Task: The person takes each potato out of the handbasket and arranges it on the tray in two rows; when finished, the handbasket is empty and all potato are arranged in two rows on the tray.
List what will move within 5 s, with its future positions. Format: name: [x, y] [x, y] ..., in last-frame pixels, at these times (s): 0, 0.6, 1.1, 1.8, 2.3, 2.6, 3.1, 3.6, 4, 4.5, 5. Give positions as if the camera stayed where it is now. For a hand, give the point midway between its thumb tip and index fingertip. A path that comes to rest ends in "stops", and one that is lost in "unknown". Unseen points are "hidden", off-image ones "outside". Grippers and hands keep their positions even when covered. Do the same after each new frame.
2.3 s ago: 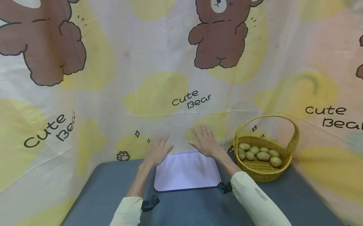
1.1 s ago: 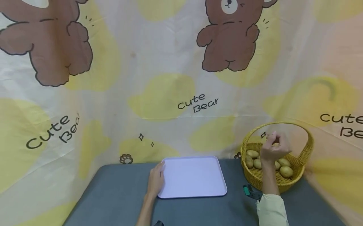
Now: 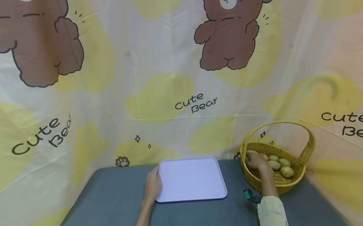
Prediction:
small brownish potato: [249, 161] [251, 151] [259, 144] [206, 139] [173, 155] [165, 166] stops
right hand: [244, 158] [248, 152] [254, 140] [202, 138] [170, 155] [167, 169] [165, 172] [164, 174] [165, 175] [182, 156] [220, 141]

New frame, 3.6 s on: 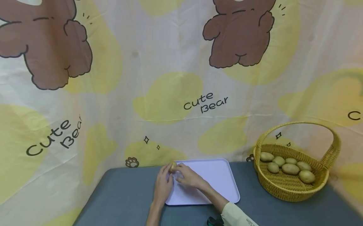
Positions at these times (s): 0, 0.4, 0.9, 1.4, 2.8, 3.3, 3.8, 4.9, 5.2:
small round potato: [273, 168] [273, 168] [273, 168] hidden hidden hidden hidden [239, 139] [214, 141]
right hand: [173, 176] [174, 177] [191, 158] [232, 143] unknown

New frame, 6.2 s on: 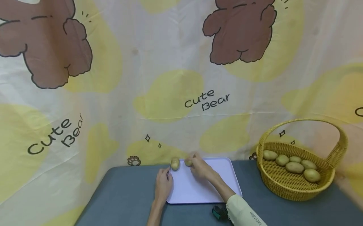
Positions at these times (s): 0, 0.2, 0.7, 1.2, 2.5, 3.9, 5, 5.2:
oblong yellow potato: [270, 155] [270, 155] [270, 155] [270, 155] [270, 155] [268, 160] [285, 143] [290, 137]
right hand: [187, 166] [187, 166] [189, 162] [204, 147] [273, 137] [263, 159] [280, 141] [284, 136]

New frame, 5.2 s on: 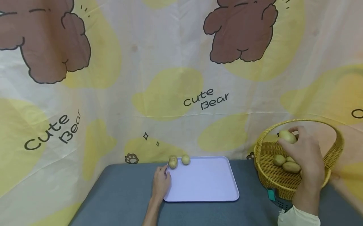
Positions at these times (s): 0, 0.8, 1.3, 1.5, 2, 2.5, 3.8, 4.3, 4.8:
oblong yellow potato: [288, 137] [249, 130] [239, 131] [236, 132] [227, 134] [205, 148] [201, 160] stops
right hand: [282, 136] [245, 131] [234, 133] [232, 133] [224, 135] [203, 149] [201, 160] [205, 151] [222, 136]

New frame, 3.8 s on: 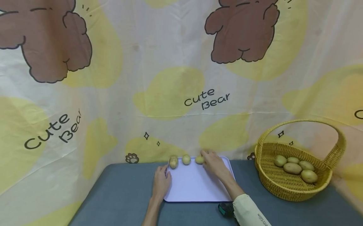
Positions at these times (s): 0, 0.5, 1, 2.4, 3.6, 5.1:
greenish yellow potato: [280, 161] [280, 161] [280, 161] [280, 161] [269, 160] [273, 148]
right hand: [202, 160] [206, 151] [223, 136] [277, 150] [266, 160] [268, 148]

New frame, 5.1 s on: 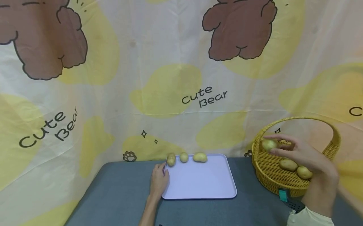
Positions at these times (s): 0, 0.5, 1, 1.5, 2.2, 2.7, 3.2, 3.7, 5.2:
greenish yellow potato: [269, 145] [254, 141] [225, 147] [220, 157] stops
right hand: [265, 145] [244, 144] [221, 148] [217, 157] [218, 156] [218, 156] [218, 156] [220, 148] [281, 158]

